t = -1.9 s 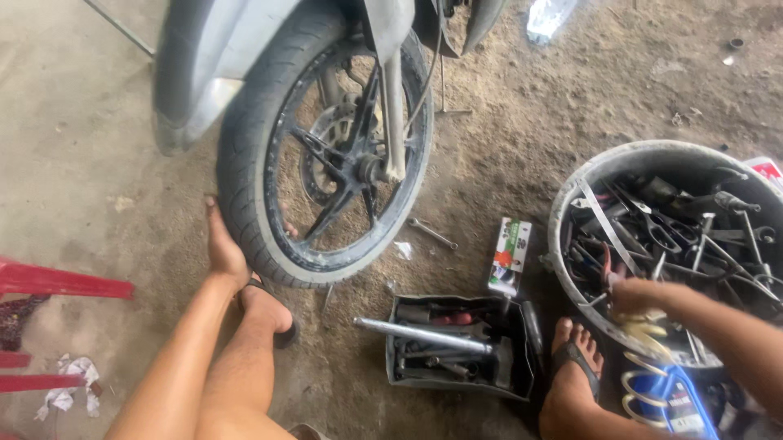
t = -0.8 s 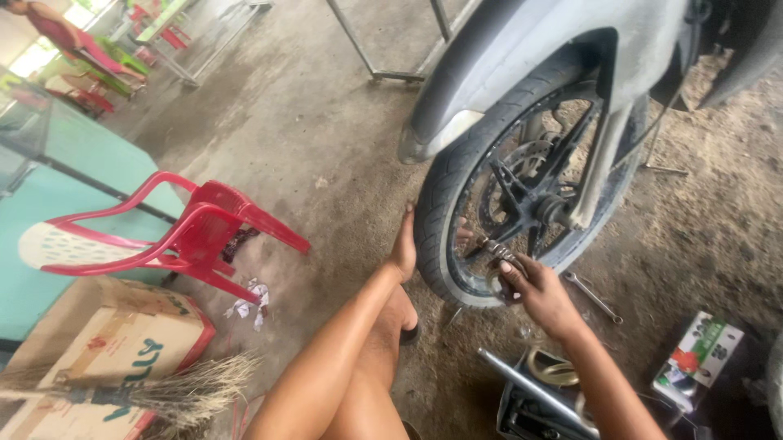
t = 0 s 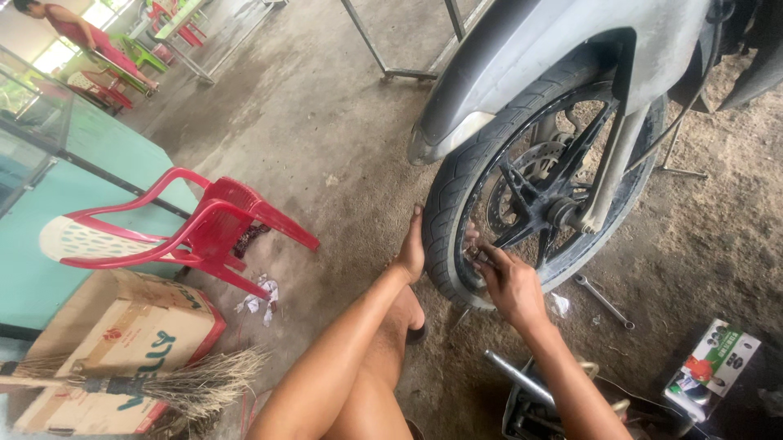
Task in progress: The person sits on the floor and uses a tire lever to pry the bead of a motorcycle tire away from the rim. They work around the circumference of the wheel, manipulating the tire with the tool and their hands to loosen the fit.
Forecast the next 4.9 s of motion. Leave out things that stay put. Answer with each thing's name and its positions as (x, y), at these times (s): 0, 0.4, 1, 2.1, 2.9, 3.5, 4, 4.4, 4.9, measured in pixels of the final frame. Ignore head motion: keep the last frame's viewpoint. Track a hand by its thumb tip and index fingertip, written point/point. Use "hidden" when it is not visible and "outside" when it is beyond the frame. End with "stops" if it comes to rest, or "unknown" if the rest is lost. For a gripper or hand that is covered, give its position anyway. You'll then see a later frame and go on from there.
coiled yellow air hose with nozzle: (487, 279) (478, 296) stops
left hand: (421, 199)/(439, 199) (415, 205)/(465, 213) (416, 198)/(447, 194) (419, 192)/(439, 194) stops
right hand: (474, 267)/(476, 251) (478, 254)/(467, 253) (469, 252)/(459, 252) (469, 249)/(465, 248) stops

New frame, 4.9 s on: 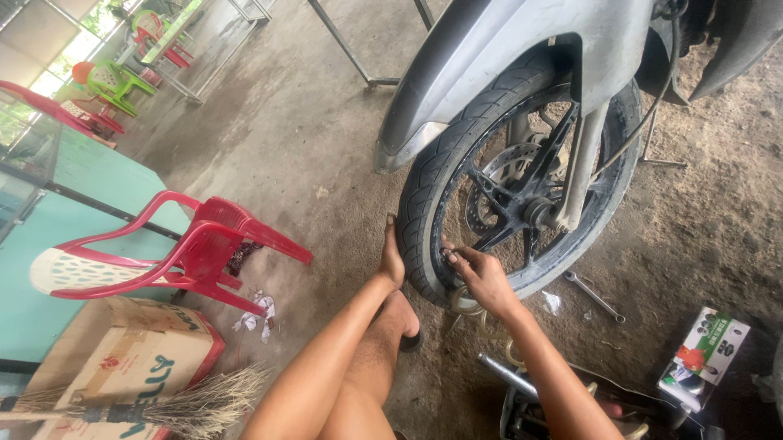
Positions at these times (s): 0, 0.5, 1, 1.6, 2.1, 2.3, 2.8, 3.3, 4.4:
motorcycle front wheel with tire: (515, 193) (515, 194) (515, 192) (516, 193) (516, 193) (516, 196) (499, 217) (507, 234) (512, 230)
coiled yellow air hose with nozzle: (465, 301) (466, 301) (466, 300) (466, 300) (467, 302) (468, 303) (560, 317) (633, 398) (633, 398)
silver motorcycle front fender and fork: (500, 57) (500, 57) (500, 57) (500, 57) (500, 57) (500, 57) (521, 48) (543, 61) (537, 79)
left hand: (392, 209)/(417, 203) (391, 212)/(419, 205) (390, 211)/(421, 206) (389, 209)/(419, 204) (386, 210)/(417, 204) (386, 207)/(411, 203) (412, 253)/(447, 267) (462, 314)/(475, 277) (463, 304)/(471, 274)
right hand: (448, 257)/(446, 255) (449, 256)/(447, 255) (448, 258)/(446, 256) (448, 256)/(447, 255) (450, 256)/(448, 254) (452, 255)/(451, 254) (531, 307)/(548, 301) (470, 318)/(489, 266) (462, 316)/(501, 258)

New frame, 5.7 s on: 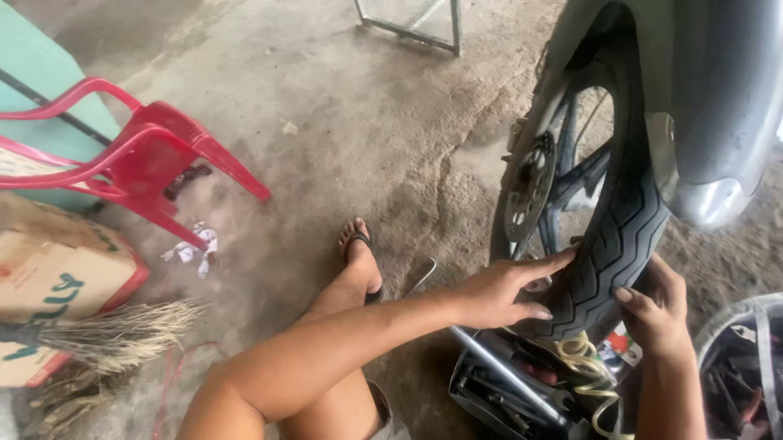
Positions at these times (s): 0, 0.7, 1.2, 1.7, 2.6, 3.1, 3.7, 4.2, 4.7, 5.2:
motorcycle front wheel with tire: (577, 196) (573, 192) (578, 216) (556, 210) (549, 213) (545, 211) (523, 197) (521, 183) (521, 166) (523, 162)
silver motorcycle front fender and fork: (707, 86) (708, 71) (674, 54) (674, 42) (658, 38) (650, 36) (625, 35) (593, 17) outside (530, 25)
left hand: (544, 320)/(573, 252) (571, 315)/(592, 249) (655, 219)/(625, 149) (476, 343)/(455, 310) (480, 334)/(465, 288) (478, 335)/(466, 295) (466, 320)/(446, 283) (471, 297)/(433, 262) (454, 269)/(445, 253) (456, 260)/(441, 245)
right hand: (620, 289)/(614, 262) (685, 254)/(707, 212) (628, 226)/(669, 97) (657, 194)/(640, 105) (640, 195)/(623, 106) (637, 195)/(616, 106) (696, 130)/(579, 82) (686, 128)/(640, 88) (618, 251)/(611, 236) (587, 320)/(577, 310)

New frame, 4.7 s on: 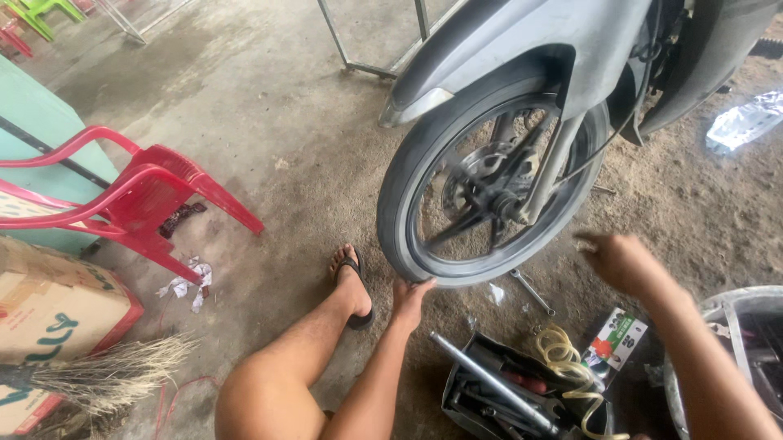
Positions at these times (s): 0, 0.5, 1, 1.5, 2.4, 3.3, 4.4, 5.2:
motorcycle front wheel with tire: (489, 181) (494, 178) (502, 173) (503, 174) (505, 175) (509, 165) stops
coiled yellow air hose with nozzle: (568, 364) (565, 358) (562, 356) (567, 367) (556, 344) stops
silver motorcycle front fender and fork: (514, 31) (487, 61) (512, 43) (522, 28) (525, 32) (520, 24) stops
left hand: (437, 278)/(427, 264) (439, 272)/(426, 259) (401, 243)/(384, 231) (387, 207)/(375, 201) (390, 166)/(368, 161) (396, 230)/(378, 204) (398, 219)/(390, 209) (400, 175)/(366, 160)
right hand: (581, 250)/(574, 237) (569, 323)/(560, 315) (557, 325)/(558, 335) (551, 332)/(556, 336) (559, 277)/(562, 285) (515, 197)/(527, 190) (513, 196)/(525, 198) (512, 199)/(529, 187)

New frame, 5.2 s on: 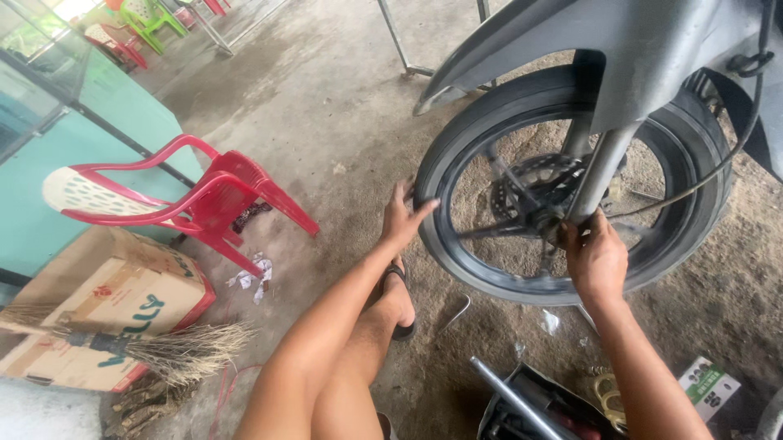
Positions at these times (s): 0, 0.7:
left hand: (441, 198)/(409, 179) (435, 237)/(427, 219)
right hand: (569, 227)/(591, 216) (570, 225)/(585, 231)

